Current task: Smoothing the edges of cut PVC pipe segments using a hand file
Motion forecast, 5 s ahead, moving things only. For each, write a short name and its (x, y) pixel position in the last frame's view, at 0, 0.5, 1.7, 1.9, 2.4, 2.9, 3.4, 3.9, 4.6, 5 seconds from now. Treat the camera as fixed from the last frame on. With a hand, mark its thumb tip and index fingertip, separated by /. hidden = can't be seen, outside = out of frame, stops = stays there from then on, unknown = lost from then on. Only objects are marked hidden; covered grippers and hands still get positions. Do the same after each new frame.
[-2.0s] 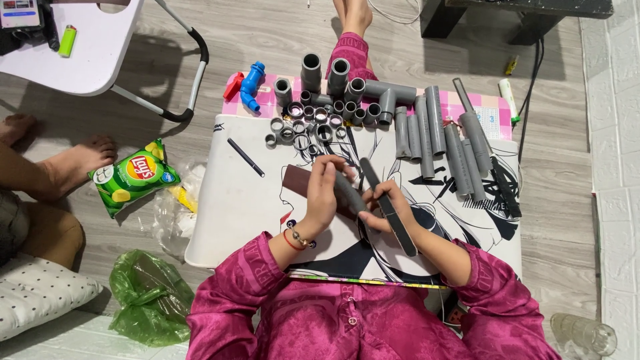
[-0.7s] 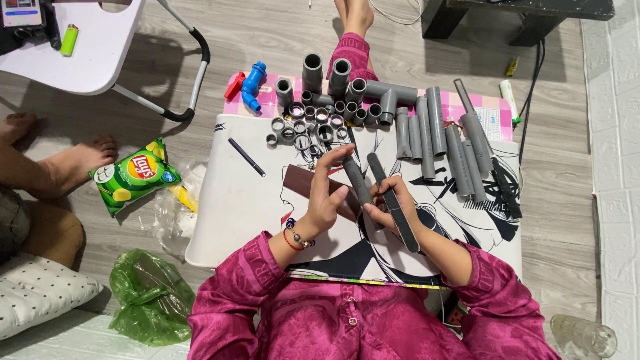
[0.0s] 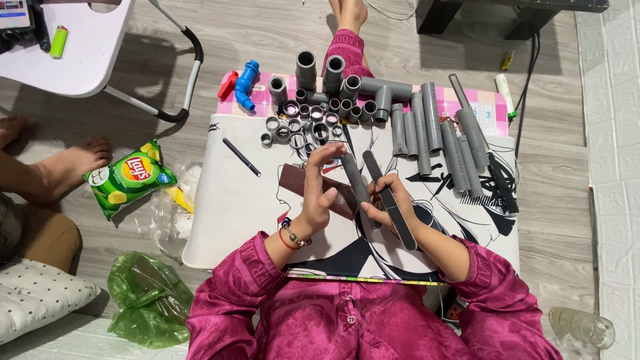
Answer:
left hand: (336, 189)/(337, 149) (336, 190)/(336, 149) (339, 191)/(339, 151) (342, 192)/(343, 151) (371, 217)/(367, 171) (371, 191)/(369, 161) (368, 186)/(363, 159) (369, 186)/(366, 160) (362, 178)/(358, 148) (363, 179)/(360, 146)

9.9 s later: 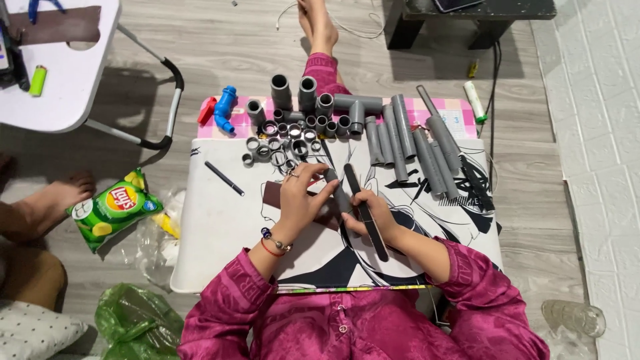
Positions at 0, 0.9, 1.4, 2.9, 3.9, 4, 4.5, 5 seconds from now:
left hand: (339, 181)/(328, 167) (325, 174)/(331, 166) (319, 171)/(328, 175) stops

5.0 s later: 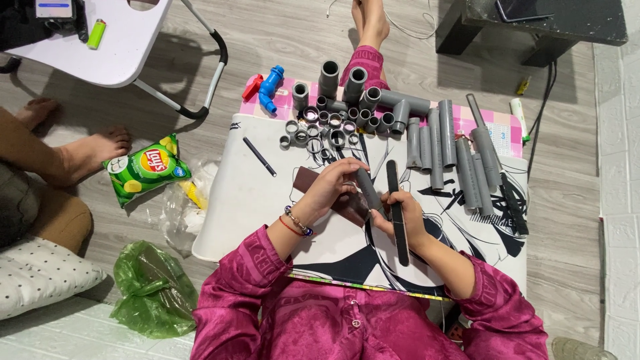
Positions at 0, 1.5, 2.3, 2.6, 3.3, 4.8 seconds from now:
gray PVC pipe segment: (373, 198) (373, 192) (155, 104) (136, 98) (371, 209) (362, 212)
flat black hand file: (397, 212) (402, 211) (404, 207) (405, 207) (421, 208) (399, 211)
left hand: (357, 164)/(368, 167) (361, 160)/(370, 166) (125, 85)/(76, 74) (97, 84)/(79, 79) (389, 204)/(383, 191) (379, 206)/(377, 199)
right hand: (372, 209)/(391, 202) (378, 208)/(396, 199) (384, 202)/(398, 193) (387, 199)/(396, 190) (403, 194)/(401, 171) (376, 209)/(375, 184)

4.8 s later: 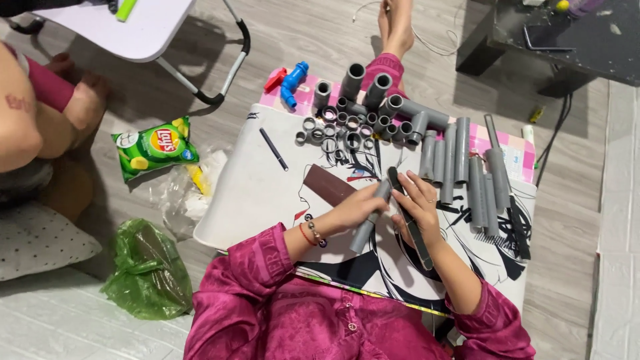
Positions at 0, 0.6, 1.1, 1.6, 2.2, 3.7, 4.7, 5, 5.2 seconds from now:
gray PVC pipe segment: (371, 217) (367, 222) (367, 197) (372, 200) (363, 198) (354, 216) stops
flat black hand file: (410, 220) (407, 220) (429, 210) (415, 222) (411, 223) (417, 224) stops
left hand: (390, 212)/(387, 206) (385, 215)/(377, 207) (385, 197)/(388, 195) (392, 194)/(393, 192) (372, 172)/(378, 193) (370, 188)/(382, 190) (367, 190)/(385, 192) (372, 200)/(389, 197) (377, 212)/(392, 204)
right hand: (388, 215)/(390, 190) (387, 218)/(385, 191) (412, 198)/(415, 183) (394, 226)/(399, 203) (393, 225)/(393, 196) (395, 220)/(390, 190) (395, 217)/(388, 188) (396, 213)/(390, 187) (395, 212)/(390, 186)

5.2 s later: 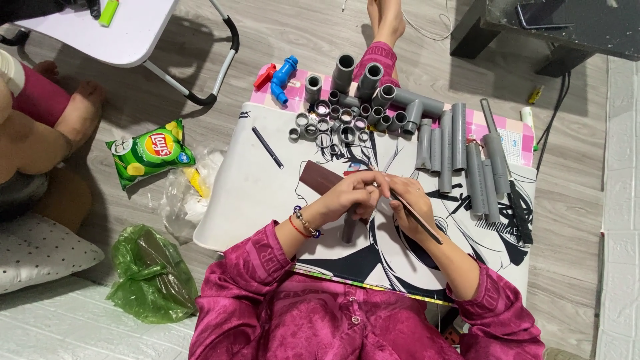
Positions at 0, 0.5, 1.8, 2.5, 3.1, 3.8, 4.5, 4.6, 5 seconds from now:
gray PVC pipe segment: (353, 210) (368, 196) (372, 209) (368, 190) (362, 197) (359, 205) (369, 211) (374, 218) (360, 201)
flat black hand file: (412, 213) (424, 190) (421, 205) (426, 202) (422, 202) (425, 205) (412, 212) (414, 208) (449, 197)
left hand: (372, 204)/(386, 196) (383, 183)/(388, 186) (395, 194)/(391, 190) (386, 183)/(393, 164) (373, 176)/(380, 155) (372, 174)/(379, 158) (378, 183)/(380, 179) (383, 188)/(384, 183) (364, 166)/(379, 163)
right hand: (390, 203)/(384, 177) (408, 181)/(403, 161) (417, 201)/(405, 163) (426, 193)/(415, 163) (418, 195)/(407, 166) (423, 199)/(414, 168) (409, 204)/(398, 176) (410, 202)/(399, 172) (450, 192)/(441, 164)

